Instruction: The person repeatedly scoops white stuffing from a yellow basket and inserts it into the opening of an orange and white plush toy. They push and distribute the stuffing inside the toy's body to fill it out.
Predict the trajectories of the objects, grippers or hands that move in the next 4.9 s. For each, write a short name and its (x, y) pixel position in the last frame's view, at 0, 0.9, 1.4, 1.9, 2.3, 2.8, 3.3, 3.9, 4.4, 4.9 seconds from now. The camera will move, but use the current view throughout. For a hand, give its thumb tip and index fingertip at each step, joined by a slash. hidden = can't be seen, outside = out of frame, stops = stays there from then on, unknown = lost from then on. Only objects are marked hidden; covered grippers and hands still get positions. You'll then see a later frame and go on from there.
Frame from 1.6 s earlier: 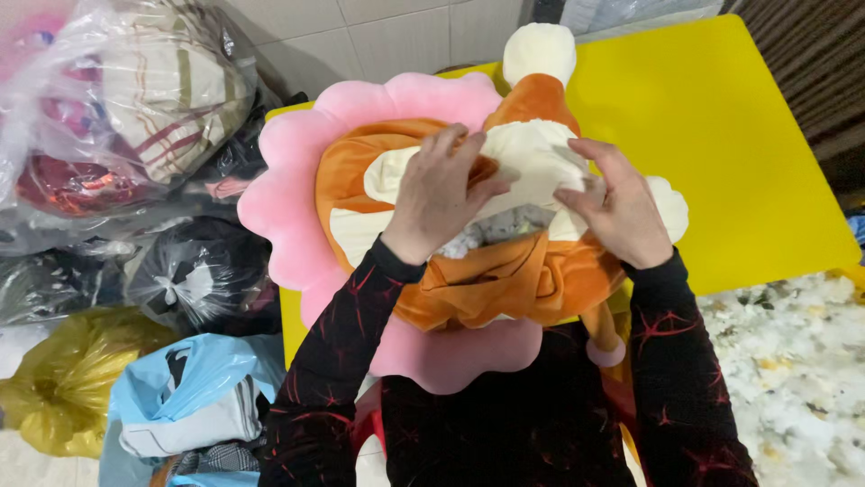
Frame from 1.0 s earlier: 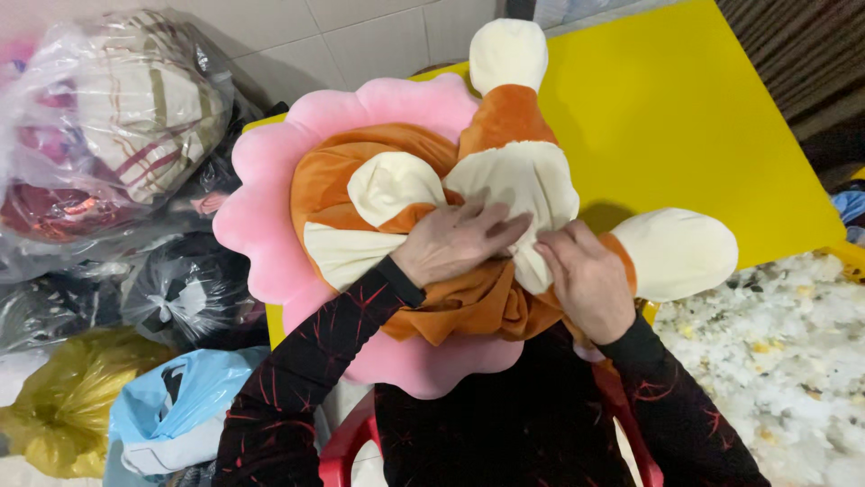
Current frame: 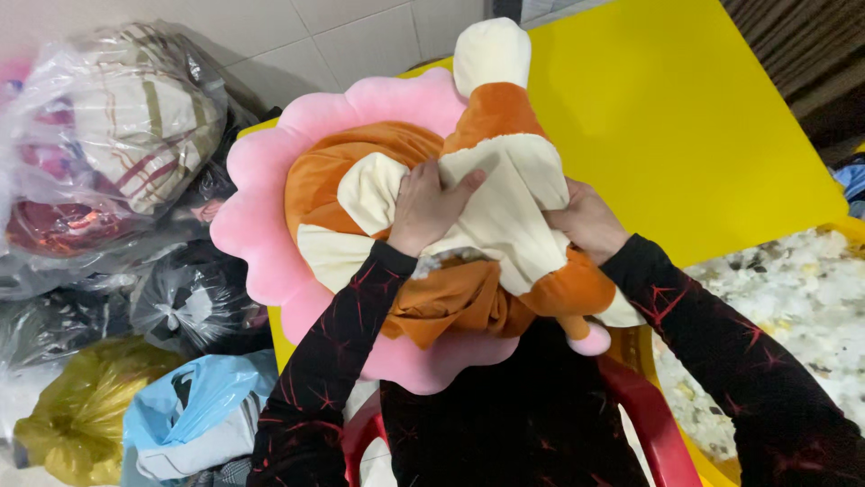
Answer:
orange and white plush lion with pink mane: (430, 227) (417, 228) (423, 228) (435, 219) (433, 230) (420, 213) stops
large clump of white speckled stuffing: hidden hidden hidden hidden hidden hidden (708, 402) (770, 389) outside (593, 232)
left hand: (485, 180)/(442, 174) (464, 187)/(467, 162) (434, 147)/(431, 131) (361, 76)/(321, 66) (430, 221)/(416, 190) (729, 398)/(757, 355) (699, 416)/(720, 360) (731, 377)/(727, 340) (819, 414)/(840, 394) (539, 256)/(561, 241)
right hand: (534, 218)/(523, 187) (497, 206)/(482, 177) (573, 159)/(570, 140) (609, 182)/(650, 120) (689, 252)/(717, 224) (727, 449)/(775, 389) (712, 411)/(712, 389) (792, 428)/(846, 389) outside (730, 322)/(800, 234)

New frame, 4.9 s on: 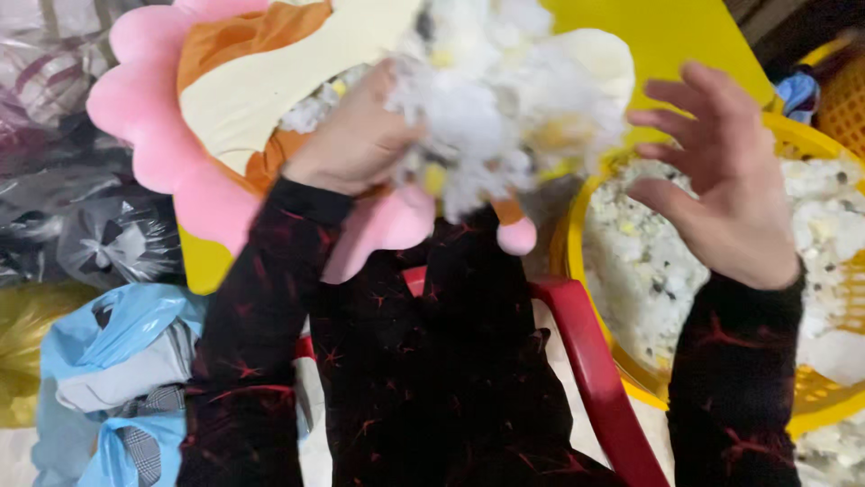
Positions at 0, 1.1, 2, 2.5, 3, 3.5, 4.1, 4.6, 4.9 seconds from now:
orange and white plush lion with pink mane: (331, 88) (318, 109) (327, 117) (323, 110) (314, 121) stops
large clump of white speckled stuffing: (497, 101) (332, 122) (350, 135) (346, 116) (301, 134) (279, 87) (290, 104) hidden hidden
left hand: (445, 131)/(465, 112) (328, 181)/(326, 153) (345, 191)/(333, 176) (327, 132)/(319, 117) (299, 159)/(232, 79) (235, 62)/(219, 39) (232, 66)/(215, 51) (294, 142)/(253, 127) (287, 117)/(207, 55)
right hand: (627, 194)/(684, 81) (372, 128)/(360, 114) (354, 86)/(343, 83) (336, 92)/(313, 33) (329, 80)/(271, 27) (289, 112)/outside (322, 118)/(254, 6) (318, 72)/(299, 9) (316, 90)/(299, 19)

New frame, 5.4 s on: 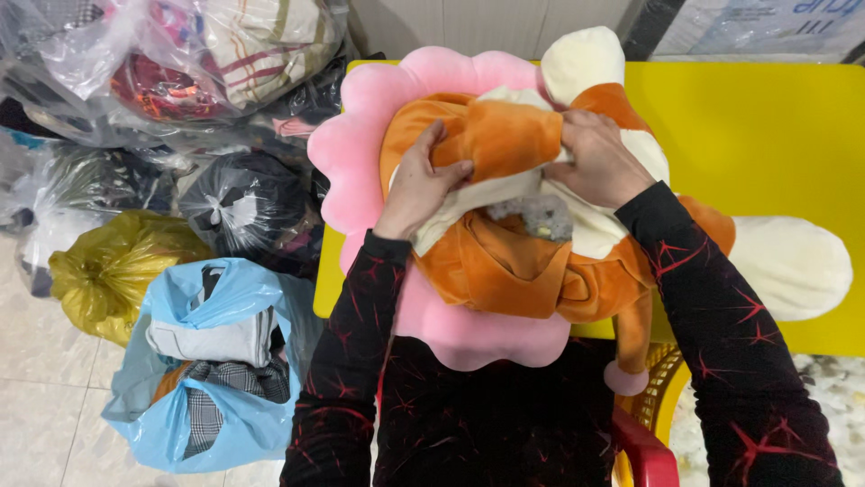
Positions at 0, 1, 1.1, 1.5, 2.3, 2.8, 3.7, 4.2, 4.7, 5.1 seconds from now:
left hand: (475, 176)/(458, 130) (489, 150)/(485, 123) (479, 153)/(491, 141) (505, 164)/(508, 153) (500, 166)/(496, 155) (505, 152)/(506, 127) (536, 165)/(504, 78) (527, 157)/(503, 85) (511, 165)/(506, 138) (492, 129)/(488, 161)
right hand: (545, 171)/(544, 131) (516, 149)/(539, 119) (521, 134)/(543, 114) (554, 162)/(540, 131) (535, 146)/(538, 141) (523, 158)/(518, 133) (525, 132)/(561, 70) (538, 130)/(548, 128) (518, 157)/(543, 116) (549, 121)/(532, 139)

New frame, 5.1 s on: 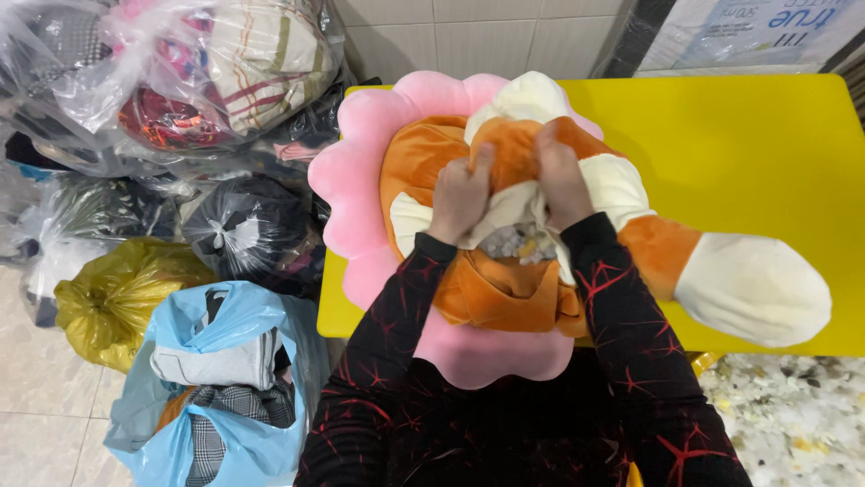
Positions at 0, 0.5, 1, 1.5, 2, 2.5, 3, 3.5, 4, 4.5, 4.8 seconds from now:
orange and white plush lion with pink mane: (503, 223) (503, 224) (503, 220) (510, 205) (533, 182) (516, 219) (514, 209) (513, 214) stops
left hand: (486, 144)/(483, 174) (505, 172)/(507, 154) (445, 199)/(415, 169) (438, 196)/(440, 175) (449, 145)/(446, 137) (460, 207)/(455, 190) (486, 147)/(457, 114) (481, 133)/(452, 117) (499, 134)/(496, 136) (517, 164)/(520, 137) (509, 140)/(511, 129)
right hand: (542, 135)/(526, 153) (516, 157)/(516, 142) (573, 219)/(580, 169) (617, 153)/(615, 146) (635, 94)/(664, 88) (594, 197)/(596, 190) (584, 128)/(586, 123) (571, 136)/(576, 135) (558, 136)/(564, 127) (535, 133)/(533, 128) (537, 141)/(532, 132)

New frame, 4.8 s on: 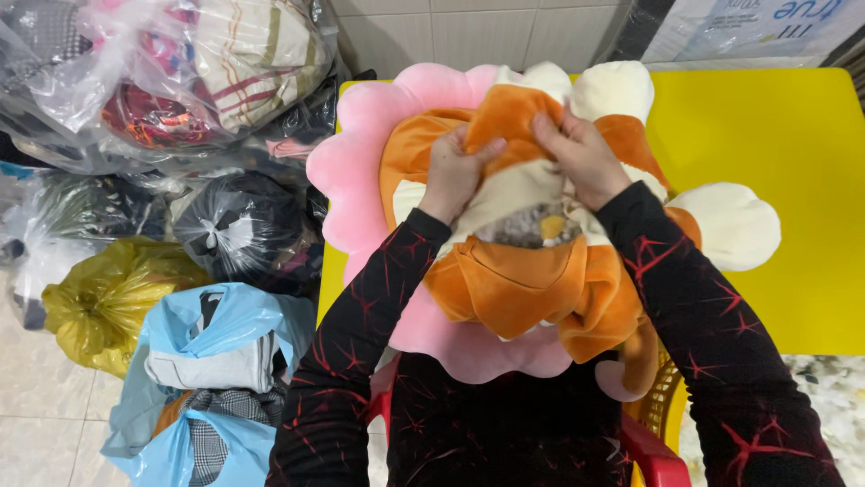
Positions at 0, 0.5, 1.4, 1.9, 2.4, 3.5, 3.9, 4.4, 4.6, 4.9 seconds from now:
small clump of white stuffing: hidden hidden hidden hidden hidden outside outside (723, 479) (745, 469) outside
left hand: (503, 138)/(505, 128) (508, 143)/(502, 130) (509, 129)/(490, 151) (497, 184)/(494, 159) (815, 448)/(846, 417) (754, 479)/(733, 441) (723, 473)/(731, 464) outside/(740, 459) (743, 468)/(743, 450) outside/(816, 484)
right hand: (531, 139)/(527, 130) (544, 148)/(536, 138) (523, 134)/(521, 124) (600, 268)/(594, 200) (821, 411)/outside outside/(762, 485) outside/(791, 486) (714, 486)/(726, 467) outside outside

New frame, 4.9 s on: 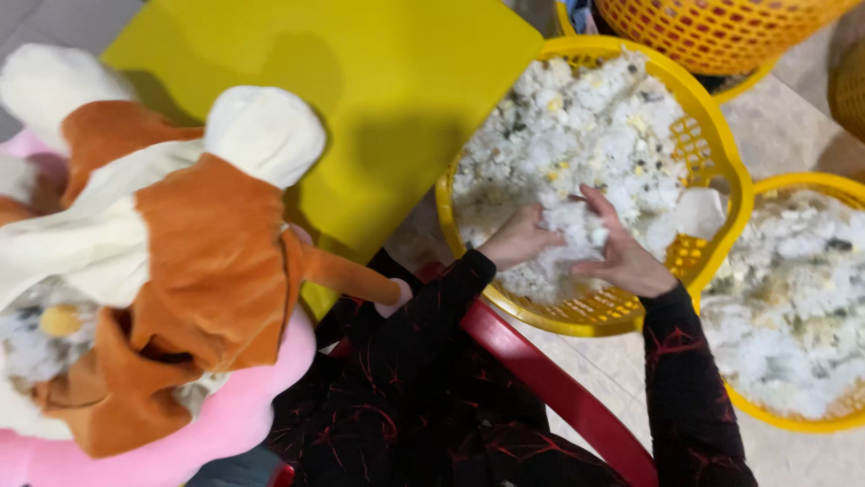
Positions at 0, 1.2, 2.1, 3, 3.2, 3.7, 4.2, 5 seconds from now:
orange and white plush lion with pink mane: (128, 284) (132, 281) (139, 273) (147, 264) (131, 270) (136, 275) (141, 266) (153, 262)
small clump of white stuffing: (570, 237) (76, 272) (70, 300) (77, 269) (55, 275) hidden hidden hidden
left hand: (560, 241)/(565, 223) (108, 268)/(66, 237) outside outside outside outside outside (6, 258)/outside
right hand: (572, 271)/(585, 190) (77, 302)/(19, 280) (119, 323)/(111, 296) (103, 213)/outside (93, 217)/outside (46, 245)/outside outside (12, 209)/(17, 195)

